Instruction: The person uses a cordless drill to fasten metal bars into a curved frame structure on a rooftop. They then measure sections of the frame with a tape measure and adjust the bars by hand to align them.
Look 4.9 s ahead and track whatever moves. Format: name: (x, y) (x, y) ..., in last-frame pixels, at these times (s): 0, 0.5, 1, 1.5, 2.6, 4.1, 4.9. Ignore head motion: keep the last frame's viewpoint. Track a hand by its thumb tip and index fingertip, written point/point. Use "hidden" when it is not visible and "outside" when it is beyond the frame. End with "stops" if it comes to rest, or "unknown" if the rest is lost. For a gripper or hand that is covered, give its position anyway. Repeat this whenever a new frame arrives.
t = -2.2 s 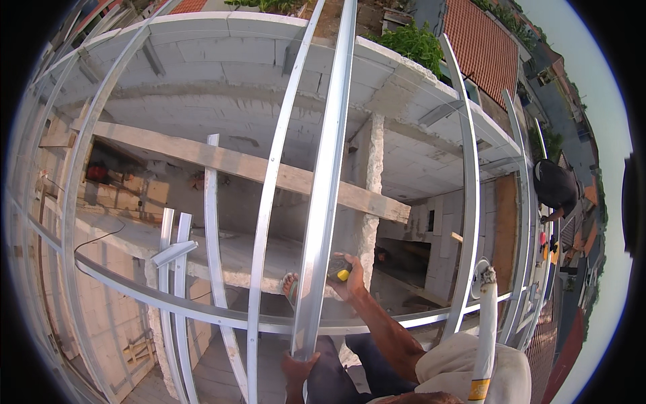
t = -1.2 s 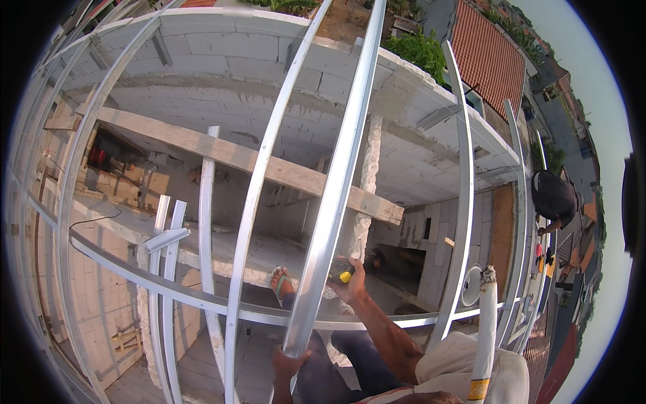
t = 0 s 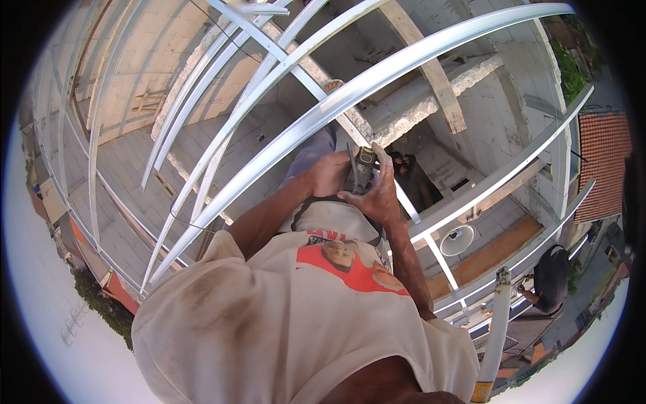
yellow and black tape measure: (362, 168) (354, 179) (354, 187) (329, 173) (159, 113) (288, 43) (283, 42)
left hand: (356, 149)/(373, 159) (358, 172)/(370, 167) (368, 191)/(367, 173) (347, 181)/(352, 161) (163, 125)/(172, 92) (295, 47)/(290, 37) (302, 60)/(293, 52)
right hand: (343, 194)/(376, 145) (377, 187)/(378, 164) (383, 183)/(380, 175) (380, 162)/(384, 156) (281, 62)/(267, 69) (359, 249)/(358, 247) (370, 242)/(368, 238)

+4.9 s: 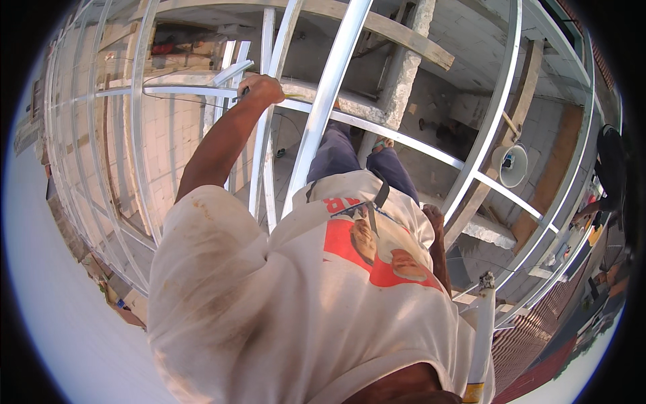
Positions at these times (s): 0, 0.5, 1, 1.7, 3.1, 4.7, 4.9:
yellow and black tape measure: (248, 93) (259, 94) (253, 94) (248, 111) (258, 101) stops
lit white cigarette: (483, 335) (483, 335) (483, 335) (483, 335) (462, 155) hidden hidden
left hand: (270, 96)/(262, 94) (261, 96)/(259, 89) (257, 96)/(251, 93) (257, 109)/(252, 107) (262, 103)/(257, 101) stops
right hand: (424, 208)/(423, 206) (417, 202)/(414, 204) (418, 198)/(416, 199) (428, 178)/(425, 179) (445, 141)/(442, 133) (446, 164)/(434, 170) (440, 189)/(431, 196)

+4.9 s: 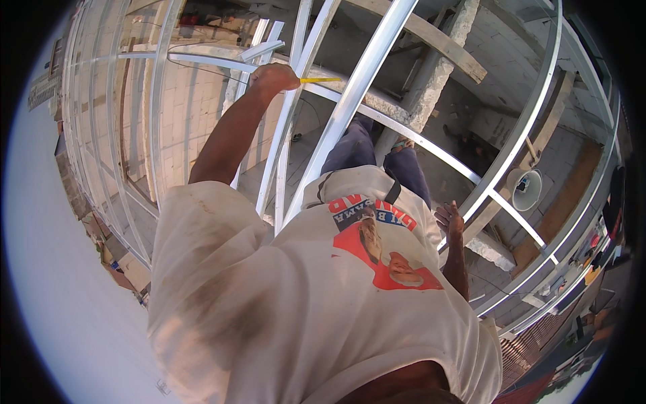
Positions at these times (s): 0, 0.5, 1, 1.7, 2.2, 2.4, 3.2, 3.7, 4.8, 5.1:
yellow and black tape measure: (286, 80) (295, 76) (293, 72) (284, 68) (282, 67) (286, 65) (285, 75) stops
right hand: (455, 200)/(444, 205) (439, 204)/(431, 207) (439, 203)/(430, 206) (429, 211)/(420, 211) (428, 211)/(420, 211) (430, 211)/(421, 211) (430, 212)/(423, 212) (427, 212)/(422, 211) (415, 218)/(408, 218) (414, 219)/(408, 218)

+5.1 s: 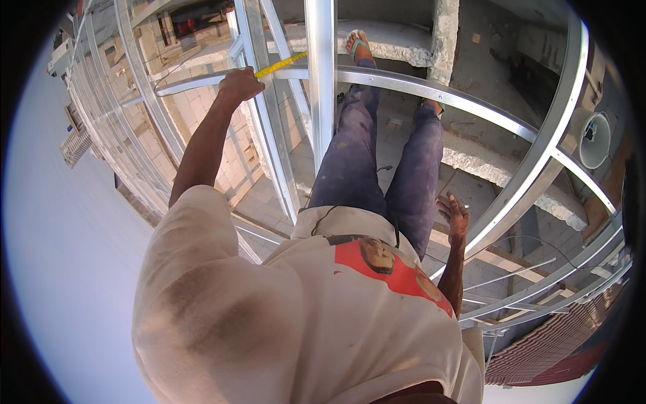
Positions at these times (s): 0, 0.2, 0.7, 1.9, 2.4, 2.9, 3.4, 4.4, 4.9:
yellow and black tape measure: (247, 79) (246, 80) (248, 80) (251, 79) (236, 100) (211, 140) (207, 154) (202, 144) (183, 152)
lit white cigarette: (465, 207) (465, 206) (469, 201) (467, 203) (476, 173) (485, 124) (252, 96) outside hidden
left hand: (257, 85)/(249, 78) (257, 85)/(248, 78) (257, 85)/(247, 78) (260, 84)/(252, 77) (245, 103)/(238, 96) (219, 138)/(211, 123) (215, 158)/(197, 128) (211, 165)/(196, 118) (191, 174)/(175, 133)
right hand: (452, 197)/(448, 193) (453, 196)/(448, 192) (454, 193)/(451, 188) (454, 193)/(449, 189) (463, 176)/(460, 170) (456, 123)/(454, 111) (223, 112)/(230, 98) (232, 56)/(216, 38) outside

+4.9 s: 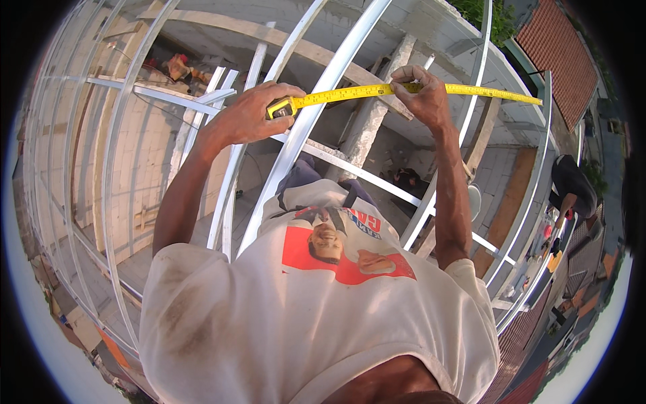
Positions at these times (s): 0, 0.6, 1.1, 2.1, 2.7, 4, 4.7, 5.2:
yellow and black tape measure: (281, 109) (280, 104) (283, 104) (284, 107) (296, 111) (328, 145) (345, 170) (348, 161)
lit white cigarette: (428, 63) (444, 65) (448, 66) (449, 74) (444, 94) (430, 177) (403, 163) (407, 157)
left hand: (286, 121)/(299, 95) (286, 117)/(298, 92) (287, 115)/(297, 92) (288, 119)/(300, 95) (294, 128)/(309, 108) (324, 160)/(339, 140) (345, 184)/(358, 154) (358, 165)/(358, 148)
right hand: (395, 84)/(396, 77) (412, 85)/(412, 78) (415, 86)/(416, 78) (416, 92)/(418, 86) (415, 115)/(418, 110) (401, 188)/(405, 183) (381, 182)/(383, 178) (369, 171)/(378, 156)

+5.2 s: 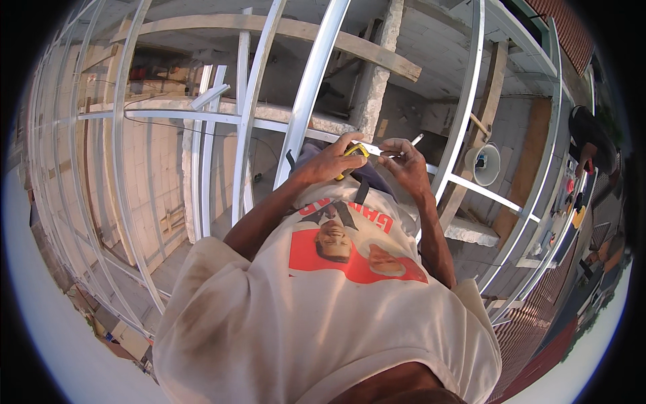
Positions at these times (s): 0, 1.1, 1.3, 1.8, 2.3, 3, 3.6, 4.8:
yellow and black tape measure: (354, 155) (424, 187) (447, 189) (450, 171) (452, 175) (457, 180) (448, 169) (451, 211)
lit white cigarette: (416, 139) (437, 200) (461, 200) hidden hidden hidden (462, 172) (460, 220)
left hand: (364, 159)/(363, 137) (350, 150)/(345, 134) (339, 148)/(339, 129) (330, 146)/(336, 137) (338, 148)/(342, 140) (351, 151)/(348, 141) (336, 142)/(341, 137) (395, 159)/(403, 142)
right hand: (378, 160)/(386, 142) (414, 187)/(427, 183) (437, 189)/(456, 185) (439, 172)/(461, 167) (441, 177)/(461, 168) (445, 177)/(464, 169) (442, 173)/(458, 164) (450, 206)/(455, 209)

